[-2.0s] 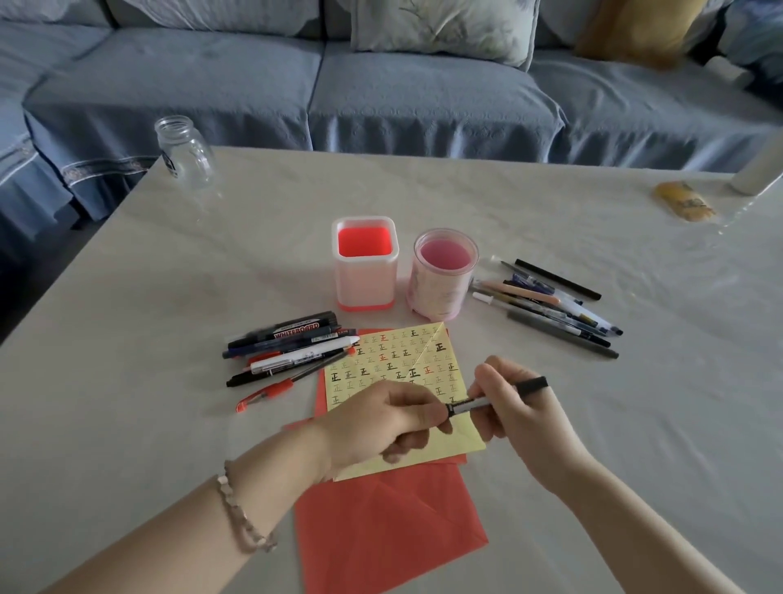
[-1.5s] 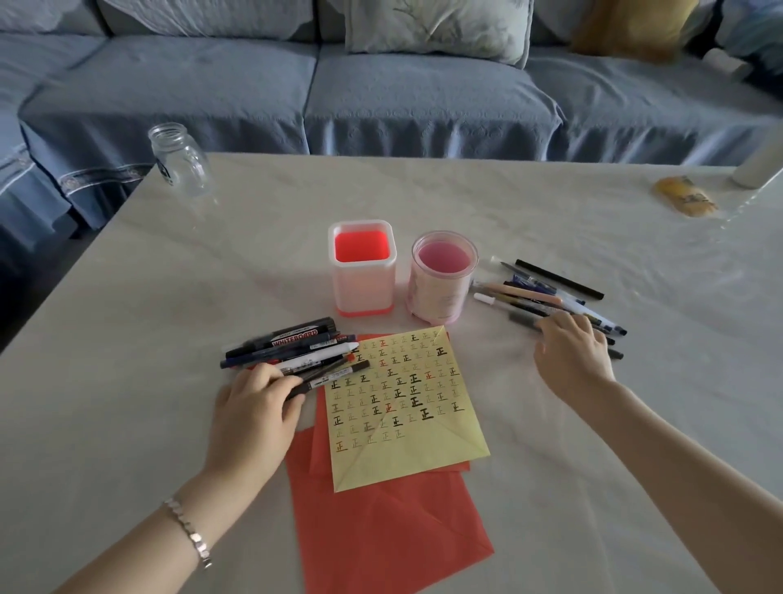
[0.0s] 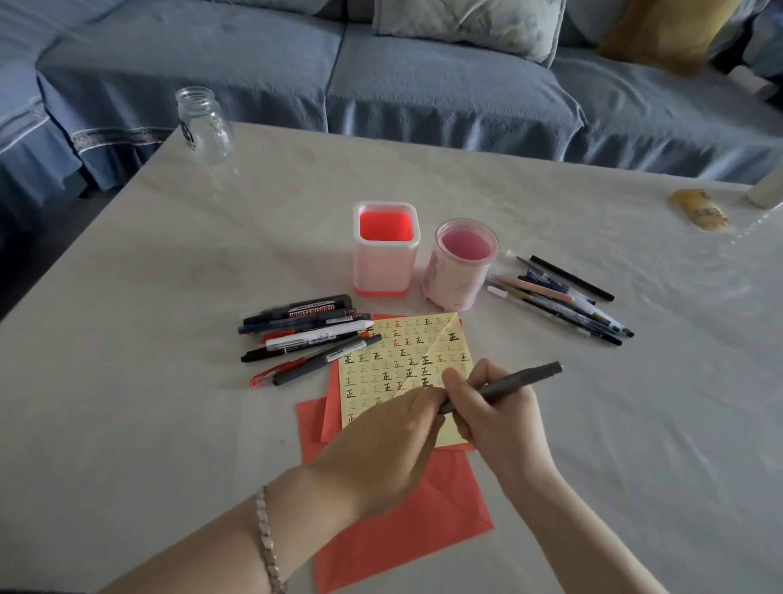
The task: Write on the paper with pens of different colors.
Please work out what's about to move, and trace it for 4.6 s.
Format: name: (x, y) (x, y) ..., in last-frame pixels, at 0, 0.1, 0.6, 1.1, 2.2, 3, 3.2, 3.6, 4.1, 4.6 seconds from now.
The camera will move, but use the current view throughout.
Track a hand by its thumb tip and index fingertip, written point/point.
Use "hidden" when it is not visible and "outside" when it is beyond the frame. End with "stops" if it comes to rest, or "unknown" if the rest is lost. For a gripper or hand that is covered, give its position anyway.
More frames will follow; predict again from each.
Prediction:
long dark grey pen: (499, 388) (495, 392) (535, 394) (532, 404) (488, 402) (486, 399) (488, 400) (491, 400) (489, 400) (501, 403)
left hand: (451, 411)/(458, 406) (452, 420)/(458, 407) (356, 413)/(371, 389) (412, 419)/(408, 377) (420, 433)/(415, 386) stops
right hand: (445, 368)/(472, 403) (444, 378)/(473, 411) (503, 368)/(511, 379) (487, 373)/(474, 380) (443, 382)/(457, 410) (443, 382)/(456, 409) (443, 391)/(457, 412) (446, 389)/(459, 411) (442, 391)/(456, 412) (452, 386)/(469, 410)

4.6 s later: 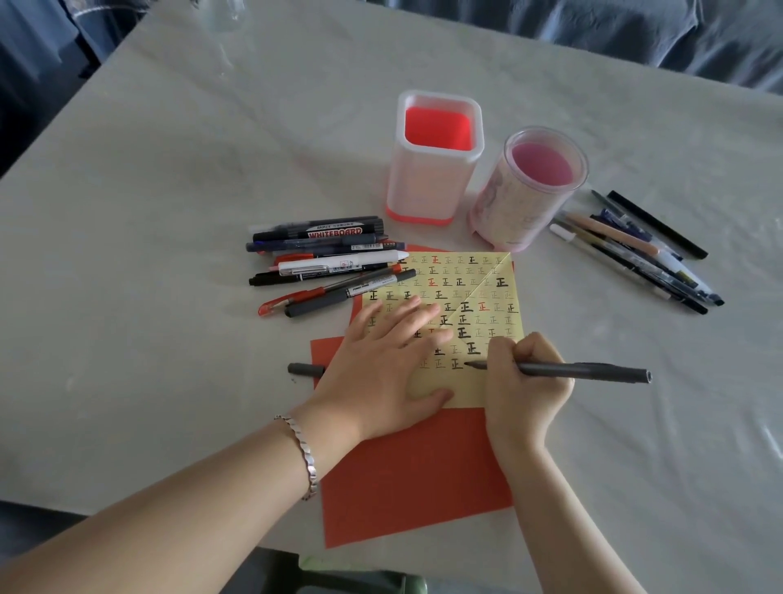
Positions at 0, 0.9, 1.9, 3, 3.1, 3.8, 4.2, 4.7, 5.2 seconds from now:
long dark grey pen: (558, 370) (570, 386) (615, 410) (710, 378) (730, 365) (382, 240) (334, 246) stops
dark grey pen cap: (307, 370) (305, 375) (430, 391) (658, 384) (701, 368) hidden hidden hidden hidden
clear pen with gold refill: hidden hidden hidden hidden hidden hidden (590, 252) (477, 348) (580, 342)
left hand: (454, 389)/(452, 333) (330, 397)/(320, 371) (451, 368)/(441, 362) (593, 369)/(578, 346) (615, 358)/(594, 335) (350, 252)/(358, 237) (307, 270)/(304, 246) (486, 276)/(524, 231) (507, 358)/(496, 360)
right hand: (498, 341)/(518, 373) (488, 340)/(505, 374) (577, 342)/(564, 393) (660, 322)/(663, 367) (678, 315)/(678, 358) (632, 267)/(622, 244) (607, 307)/(604, 288) (483, 374)/(452, 376) (534, 316)/(535, 372)

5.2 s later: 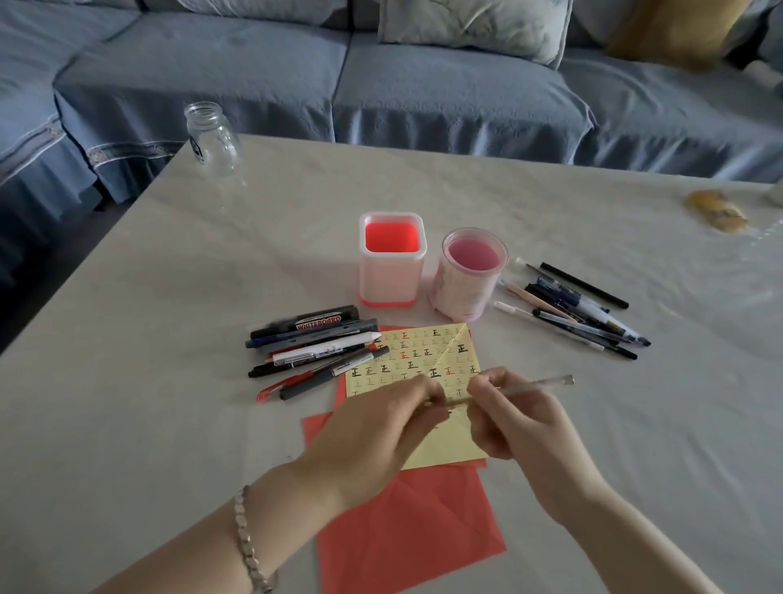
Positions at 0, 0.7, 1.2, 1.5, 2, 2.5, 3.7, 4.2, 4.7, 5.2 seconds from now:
clear pen with gold refill: (504, 391) (564, 408) (580, 424) (529, 405) (510, 413) (509, 414) (504, 445) (552, 453) (563, 461) (502, 438)
clear pen cap: hidden hidden (325, 401) (325, 401) (325, 401) (325, 401) (325, 401) (325, 401) (325, 401) (353, 405)
left hand: (454, 410)/(448, 414) (368, 406)/(366, 416) (427, 443)/(423, 396) (439, 444)/(432, 401) (443, 444)/(438, 390) (442, 444)/(437, 388) (448, 450)/(436, 397) (447, 450)/(436, 398) (419, 426)/(418, 393) (318, 434)/(325, 414)
right hand: (466, 374)/(476, 419) (520, 381)/(499, 395) (514, 383)/(508, 413) (472, 381)/(483, 422) (462, 391)/(471, 430) (465, 389)/(472, 425) (470, 444)/(448, 445) (508, 445)/(492, 447) (524, 447)/(521, 442) (491, 415)/(465, 415)

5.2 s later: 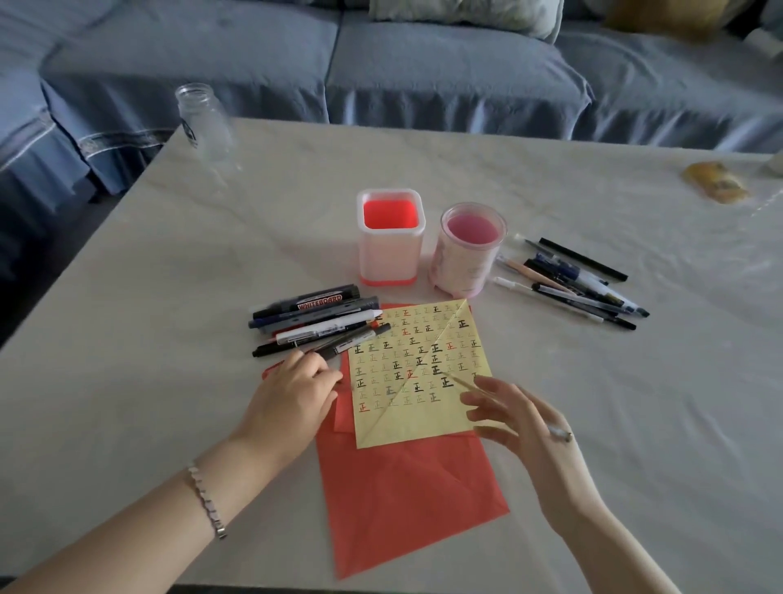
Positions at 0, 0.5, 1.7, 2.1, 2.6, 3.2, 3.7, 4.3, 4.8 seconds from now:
clear pen with gold refill: (504, 404) (541, 401) (273, 354) outside hidden hidden hidden hidden hidden
clear pen cap: (357, 377) (400, 377) hidden hidden hidden hidden hidden hidden hidden
frosted white pen with black ends: hidden hidden hidden hidden hidden hidden hidden (582, 277) (604, 337)
left hand: (323, 410)/(330, 391) (410, 380)/(419, 370) (244, 386)/(213, 405) outside outside (259, 392)/(268, 392) (437, 397)/(414, 342) (436, 395)/(403, 372) (445, 406)/(425, 339)
right hand: (493, 382)/(467, 384) (582, 381)/(515, 389) (283, 297)/(228, 368) outside outside (326, 409)/(322, 423) (571, 343)/(559, 344) (593, 285)/(590, 288) (546, 316)/(539, 323)

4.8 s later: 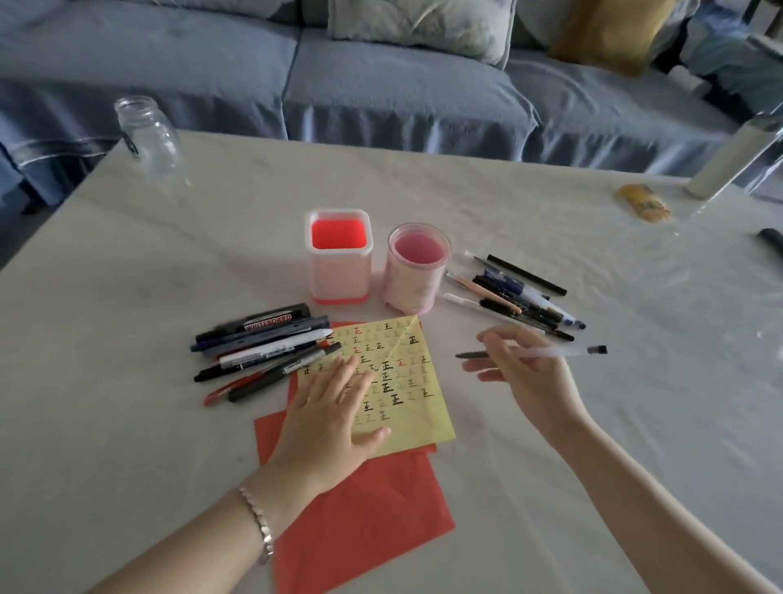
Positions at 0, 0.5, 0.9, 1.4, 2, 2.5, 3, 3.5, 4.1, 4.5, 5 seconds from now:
frosted white pen with black ends: (532, 353) (468, 382) (445, 400) (444, 398) (444, 398) (445, 398) (444, 398) (449, 397) (431, 403) (340, 348) (282, 352)
slim black marker: (525, 320) (525, 320) (525, 320) (525, 320) (525, 320) (525, 320) (525, 320) (525, 320) (525, 320) (525, 320) (505, 311)
left hand: (389, 426)/(373, 357) (408, 424)/(396, 371) (402, 433)/(395, 366) (400, 432)/(394, 366) (399, 432)/(394, 367) (404, 431)/(395, 366) (400, 431)/(394, 367) (402, 431)/(394, 366) (398, 408)/(396, 375) (334, 355)/(342, 346) (249, 370)/(254, 351)
right hand: (482, 334)/(476, 341) (421, 361)/(435, 396) (416, 384)/(429, 417) (418, 384)/(427, 416) (416, 384)/(427, 414) (418, 389)/(432, 412) (415, 394)/(429, 415) (423, 392)/(434, 416) (447, 394)/(437, 359) (436, 374)/(414, 355) (516, 324)/(503, 304)

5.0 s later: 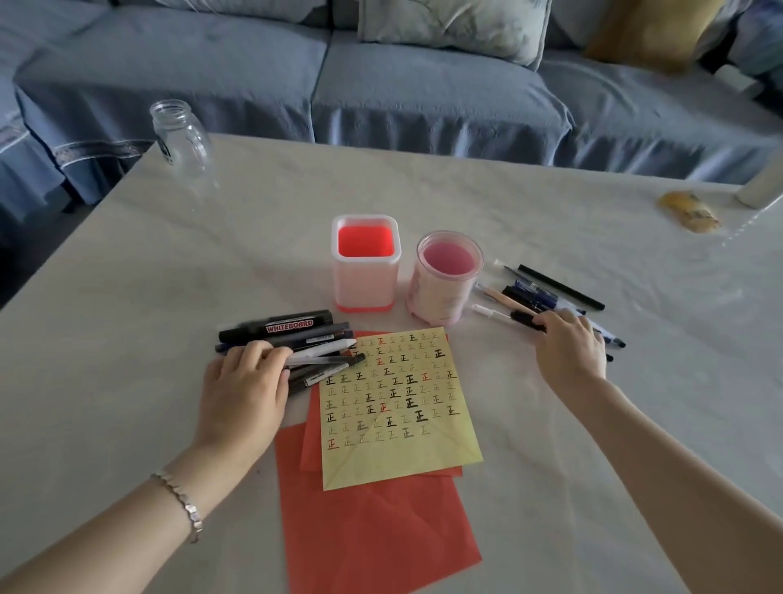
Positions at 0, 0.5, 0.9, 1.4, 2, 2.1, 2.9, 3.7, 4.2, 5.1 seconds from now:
slim black marker: (541, 326) (551, 349) (462, 392) (462, 405) (501, 466) (546, 445) (446, 444) (511, 405) (494, 418) (494, 415)
black marker cap: hidden hidden hidden (408, 425) (412, 493) (377, 462) hidden (283, 448) stops
left hand: (272, 378)/(277, 358) (290, 383)/(294, 356) (391, 400)/(389, 354) (417, 433)/(425, 411) (456, 492)/(438, 500) (406, 466)/(384, 473) (307, 425)/(306, 409) (433, 451)/(428, 382) stops
right hand: (552, 340)/(537, 317) (540, 354)/(546, 340) (456, 395)/(446, 378) (457, 394)/(472, 402) (448, 448)/(475, 474) (483, 418)/(485, 438) (407, 441)/(424, 407) (458, 382)/(468, 418) (448, 403)/(460, 433) (449, 404)/(460, 432)

